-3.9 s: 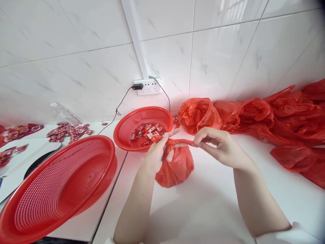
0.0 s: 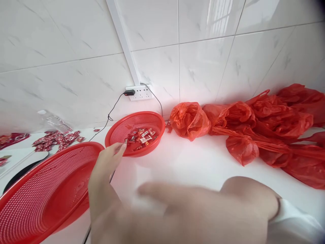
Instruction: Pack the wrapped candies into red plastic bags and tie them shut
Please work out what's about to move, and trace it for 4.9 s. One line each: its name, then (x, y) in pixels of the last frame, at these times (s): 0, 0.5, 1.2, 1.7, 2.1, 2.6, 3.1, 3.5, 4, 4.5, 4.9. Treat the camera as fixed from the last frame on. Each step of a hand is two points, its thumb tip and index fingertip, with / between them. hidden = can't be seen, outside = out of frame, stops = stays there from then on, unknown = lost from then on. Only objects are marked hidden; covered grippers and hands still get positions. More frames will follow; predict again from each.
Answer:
red plastic bag: hidden hidden hidden (181, 123) (179, 120) (147, 144) (155, 153) (168, 165) (175, 168) (177, 180) (173, 176)
left hand: (126, 145)/(127, 146) (131, 146)/(132, 146) (154, 150)/(157, 149) (160, 153)/(164, 152) (157, 152)/(161, 153) (161, 154)/(163, 146) (145, 149)/(148, 145) (137, 146)/(143, 145) (165, 178)/(169, 168) (172, 172)/(171, 173) (166, 181)/(165, 174)

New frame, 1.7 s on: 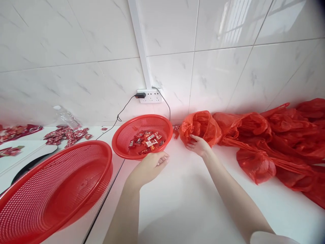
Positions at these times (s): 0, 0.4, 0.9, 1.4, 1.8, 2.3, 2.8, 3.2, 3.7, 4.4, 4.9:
red plastic colander basket: (142, 136) (142, 136) (142, 136) (142, 136) (142, 136) (142, 136) (142, 136) (142, 136) (142, 136) (147, 136) (164, 134)
red plastic bag: (192, 130) (193, 127) (166, 154) (170, 163) (180, 177) (185, 179) (188, 194) (182, 187) (178, 192) stops
left hand: (169, 160)/(172, 160) (166, 159)/(170, 160) (170, 161)/(172, 153) (154, 154)/(157, 150) (148, 152)/(153, 150) (171, 188)/(175, 176) (179, 182)/(177, 182) (172, 191)/(170, 183) (175, 192)/(172, 170) (154, 163)/(153, 163) (163, 168)/(166, 164)
right hand: (192, 135)/(190, 136) (194, 131)/(194, 126) (183, 162)/(172, 155) (201, 154)/(190, 151) (199, 156)/(206, 160) (210, 163)/(210, 167) (192, 186)/(188, 196) (201, 182)/(202, 180) (190, 200)/(178, 172) (189, 172)/(184, 164) (174, 169)/(173, 155)

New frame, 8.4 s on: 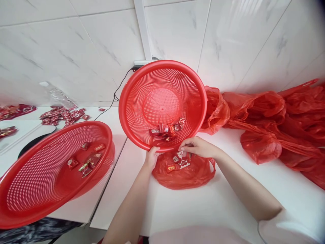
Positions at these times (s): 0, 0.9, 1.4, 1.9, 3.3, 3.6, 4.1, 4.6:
red plastic colander basket: (162, 106) (164, 107) (183, 103) (171, 108) (166, 105) (183, 108) (177, 110) (157, 107)
dark red wrapped candy: hidden hidden hidden hidden (180, 131) (186, 135) (189, 134) (192, 133)
left hand: (160, 147)/(163, 143) (160, 147)/(163, 144) (166, 153)/(166, 146) (165, 151)/(167, 144) (162, 149)/(166, 143) (167, 153)/(167, 146) (164, 151)/(165, 145) (158, 146)/(162, 142)
right hand: (182, 150)/(180, 153) (184, 140)/(179, 139) (177, 147)/(178, 129) (176, 148)/(177, 140) (185, 145)/(180, 146) (182, 146)/(180, 134) (187, 156)/(180, 150) (191, 135)/(185, 130)

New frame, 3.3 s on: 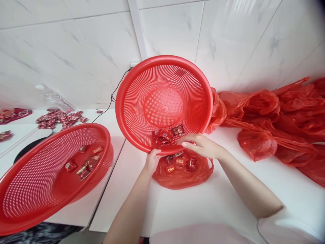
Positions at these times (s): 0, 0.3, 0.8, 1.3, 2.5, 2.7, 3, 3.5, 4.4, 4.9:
red plastic colander basket: (164, 106) (180, 108) (175, 110) (154, 108) (161, 106) (162, 108) (177, 107) (173, 112) (163, 108) (164, 108)
dark red wrapped candy: (177, 131) (184, 135) (186, 134) (189, 132) (186, 146) (183, 163) hidden hidden hidden hidden
red candy packet with black and white lettering: hidden hidden hidden hidden hidden hidden hidden (178, 141) (200, 145) (191, 134)
right hand: (183, 145)/(178, 146) (180, 145)/(178, 134) (186, 155)/(178, 150) (188, 134)/(183, 129) (181, 144)/(180, 145) (178, 148)/(176, 154) (174, 152)/(171, 135) (179, 142)/(173, 138) (187, 135)/(185, 134) (186, 139)/(184, 126)

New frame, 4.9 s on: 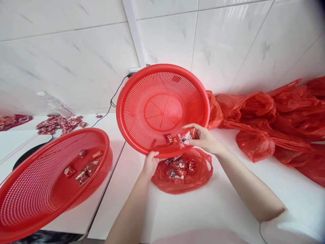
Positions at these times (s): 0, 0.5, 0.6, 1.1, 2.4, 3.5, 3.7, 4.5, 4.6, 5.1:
red plastic colander basket: (53, 182) (53, 182) (53, 182) (53, 182) (53, 182) (149, 130) (160, 124) stops
red plastic colander basket: (162, 111) (164, 111) (167, 111) (160, 110) (183, 78) (49, 189) (37, 212) (44, 180) (45, 177) (45, 177)
red candy packet with black and white lettering: (188, 136) (182, 153) (191, 172) stops
left hand: (159, 152)/(164, 147) (161, 152)/(166, 148) (163, 154)/(167, 148) (162, 151)/(165, 146) (113, 151)/(109, 149) unknown
right hand: (185, 142)/(183, 128) (181, 144)/(180, 146) (180, 141)/(177, 140) (184, 150)/(172, 149) (214, 115)/(211, 115) (155, 163)/(144, 164) (126, 178)/(121, 184) (78, 206)/(87, 184) (83, 219)/(90, 192) (195, 164)/(194, 149)

